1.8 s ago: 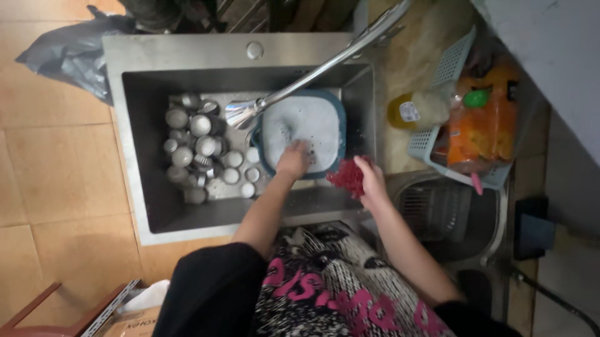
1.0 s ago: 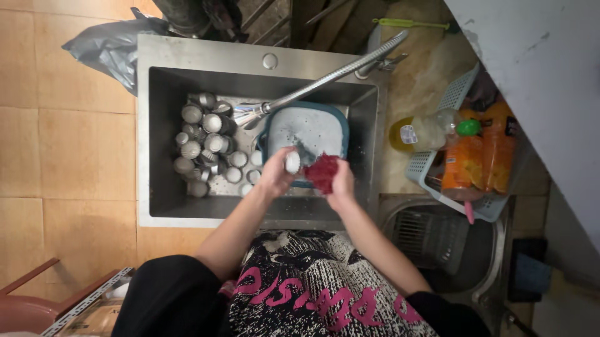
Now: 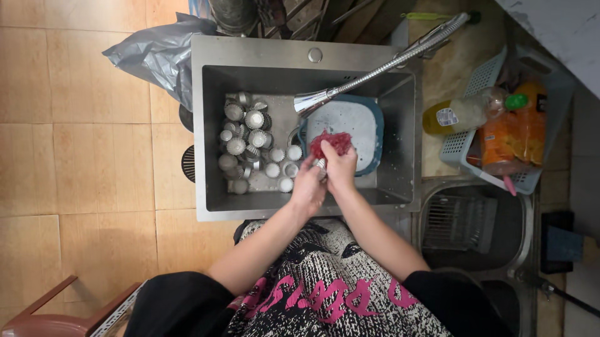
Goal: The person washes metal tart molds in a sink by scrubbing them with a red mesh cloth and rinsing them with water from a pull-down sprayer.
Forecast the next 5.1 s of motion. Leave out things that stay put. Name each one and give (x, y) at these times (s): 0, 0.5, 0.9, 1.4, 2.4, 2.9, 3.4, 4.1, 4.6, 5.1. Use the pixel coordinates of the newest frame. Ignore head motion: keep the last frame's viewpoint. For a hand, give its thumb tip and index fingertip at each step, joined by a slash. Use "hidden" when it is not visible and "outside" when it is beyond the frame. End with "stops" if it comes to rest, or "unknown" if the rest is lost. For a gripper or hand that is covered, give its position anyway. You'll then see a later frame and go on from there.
red mesh cloth: (330, 144) (319, 157) (331, 164) (351, 164) (418, 181) (406, 185) (411, 188) (404, 186) (378, 150) (336, 134)
nested fluted metal tart molds: hidden hidden hidden hidden hidden hidden hidden (348, 152) (351, 144) (320, 172)
left hand: (320, 167)/(316, 153) (315, 164)/(311, 168) (303, 165)/(299, 172) (346, 153)/(358, 152) (354, 138)/(341, 134) (326, 165)/(324, 151) (358, 180)/(347, 176) (345, 151)/(344, 161) (345, 152)/(344, 139) (327, 147)/(335, 155)
right hand: (326, 142)/(330, 137) (314, 166)/(315, 158) (319, 156)/(324, 157) (358, 158)/(361, 143) (430, 165)/(420, 168) (416, 169)/(408, 175) (420, 170)/(414, 175) (413, 165)/(405, 171) (393, 139)/(384, 131) (336, 149)/(337, 142)

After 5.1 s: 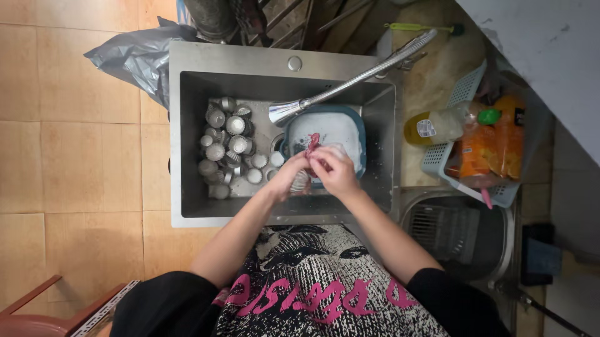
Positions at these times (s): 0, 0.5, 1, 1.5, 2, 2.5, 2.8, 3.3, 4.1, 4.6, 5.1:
red mesh cloth: (313, 146) (306, 161) (319, 157) (318, 178) (330, 177) (352, 177) (337, 162) (323, 174) (326, 178) (329, 180) (333, 179)
fluted metal tart mold: hidden hidden (313, 167) (275, 151) hidden hidden hidden hidden hidden hidden hidden
nested fluted metal tart molds: (300, 182) (296, 186) (296, 190) (297, 179) (297, 167) (338, 174) (327, 175) (323, 170) (315, 161) (317, 162) (318, 170)
left hand: (307, 158)/(315, 165) (299, 154)/(313, 168) (309, 165)/(305, 177) (267, 150)/(267, 162) (297, 160)/(296, 152) (330, 159)/(344, 161) (321, 157)/(337, 157) (311, 158)/(317, 153) (307, 154)/(315, 152) (310, 155)/(316, 154) (312, 156)/(318, 156)
right hand: (313, 160)/(314, 153) (297, 170)/(306, 162) (317, 154)/(315, 151) (311, 171)/(310, 166) (322, 173)/(320, 169) (346, 173)/(347, 169) (343, 166)/(345, 161) (329, 160)/(321, 161) (316, 180)/(316, 175) (321, 182)/(320, 175) (328, 183)/(326, 177)

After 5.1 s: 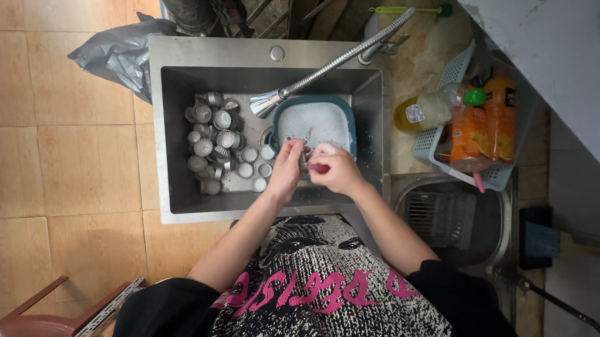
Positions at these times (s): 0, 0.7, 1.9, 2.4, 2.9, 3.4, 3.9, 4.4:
red mesh cloth: (319, 168) (345, 167) (412, 186) (386, 146) (316, 142) (306, 152) (313, 146) (320, 139)
blue plastic basin: (314, 134) (314, 134) (319, 132) (320, 121) stops
nested fluted metal tart molds: (305, 159) (326, 185) (352, 171) (335, 165) (305, 154) (251, 156) hidden hidden
left hand: (298, 145)/(304, 144) (285, 155)/(282, 160) (344, 183)/(345, 177) (373, 158)/(376, 159) (297, 160)/(301, 162) (234, 143)/(254, 145) (282, 132)/(293, 136) (307, 134)/(310, 130)
right hand: (313, 171)/(312, 166) (352, 150)/(346, 149) (422, 170)/(418, 168) (380, 148)/(386, 141) (316, 128)/(314, 133) (318, 141)/(313, 132) (288, 157)/(291, 157) (304, 140)/(307, 130)

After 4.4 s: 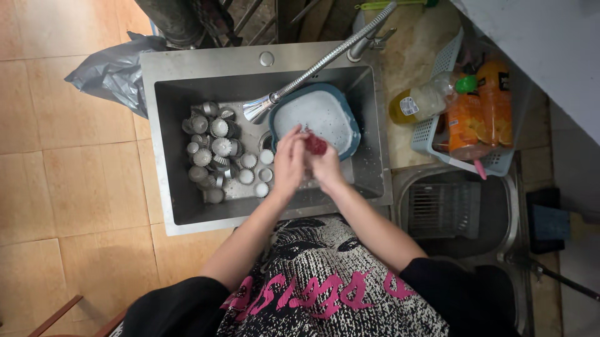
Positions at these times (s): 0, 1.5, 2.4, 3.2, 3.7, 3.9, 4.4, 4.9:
red mesh cloth: (316, 145) (333, 155) (338, 155) (322, 170) (332, 156) (330, 157) (318, 166) (340, 154)
nested fluted metal tart molds: hidden (318, 158) (321, 160) (288, 163) (306, 159) (307, 162) (309, 170) (311, 178)
fluted metal tart mold: hidden hidden hidden (306, 176) (306, 165) (305, 167) (311, 162) (318, 157)
left hand: (301, 142)/(305, 137) (312, 165)/(315, 162) (310, 164)/(311, 167) (273, 141)/(288, 149) (284, 144)/(296, 154) (282, 145)/(298, 154) (297, 150)/(313, 153) (310, 155)/(318, 157)
right hand: (300, 148)/(302, 138) (320, 170)/(322, 147) (329, 165)/(324, 146) (310, 174)/(309, 163) (323, 158)/(326, 149) (316, 166)/(322, 151) (307, 176)/(311, 161) (333, 154)/(331, 146)

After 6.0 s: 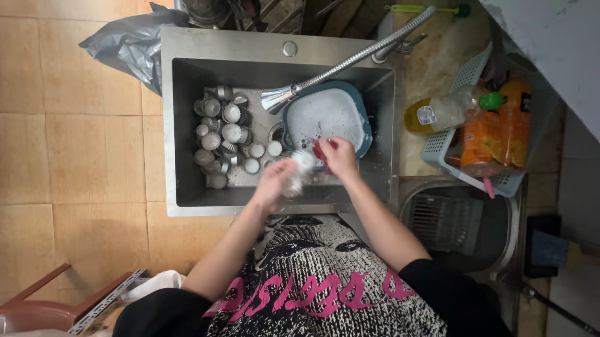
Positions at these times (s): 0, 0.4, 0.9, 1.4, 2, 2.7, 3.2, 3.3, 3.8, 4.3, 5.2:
red mesh cloth: (322, 153) (325, 171) (326, 164) (332, 166) (334, 161) (343, 159) (337, 160) (338, 159) (343, 166) (346, 162) (334, 164)
nested fluted metal tart molds: (293, 184) (253, 155) (305, 153) (320, 152) (319, 158) (323, 163) (318, 165) (317, 165) (316, 169) (321, 172) (318, 183)
left hand: (292, 165)/(298, 165) (255, 153)/(253, 142) (305, 147)/(305, 148) (319, 155)/(317, 143) (309, 142)/(324, 149) (321, 154)/(327, 152) (314, 157)/(323, 152) (313, 157)/(324, 153) (315, 152)/(326, 149) (320, 156)/(329, 146) (327, 173)/(335, 156)
right hand: (320, 140)/(321, 144) (327, 155)/(323, 159) (312, 161)/(316, 152) (325, 152)/(323, 153) (322, 156)/(326, 153) (333, 156)/(338, 149) (327, 158)/(331, 152) (327, 159)/(331, 153) (336, 153)/(339, 149) (365, 140)/(353, 146) (333, 163)/(326, 142)

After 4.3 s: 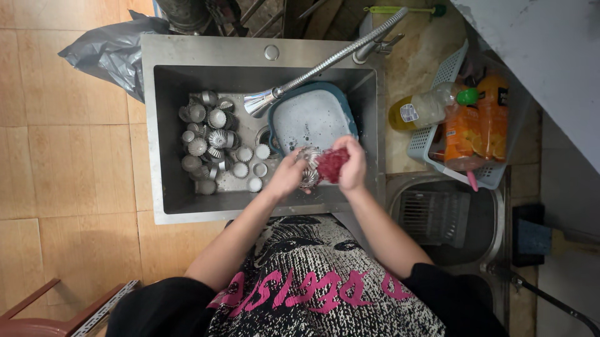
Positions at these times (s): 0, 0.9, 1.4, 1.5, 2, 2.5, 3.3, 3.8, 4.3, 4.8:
red mesh cloth: (332, 165) (320, 167) (321, 166) (321, 166) (332, 168) (300, 161) (294, 178) (315, 174) (326, 151) (317, 152)
nested fluted metal tart molds: (308, 176) (306, 187) (300, 182) (298, 181) (275, 174) (283, 180) (272, 165) (301, 158) (309, 153) hidden
fluted metal tart mold: (312, 157) (312, 161) (312, 159) (312, 157) (276, 148) (292, 159) hidden hidden hidden hidden
left hand: (307, 160)/(315, 150) (314, 177)/(321, 160) (310, 162)/(317, 155) (306, 160)/(311, 160) (276, 150)/(280, 153) (291, 159)/(295, 168) (271, 161)/(274, 156) (286, 148)/(302, 150) (301, 134)/(318, 133) (293, 134)/(302, 128)
right hand: (349, 141)/(338, 148) (319, 166)/(311, 146) (323, 159)/(318, 147) (328, 153)/(324, 143) (339, 149)/(341, 141) (308, 144)/(302, 143) (292, 158)/(290, 159) (307, 160)/(307, 149) (331, 144)/(334, 134) (303, 154)/(303, 151)

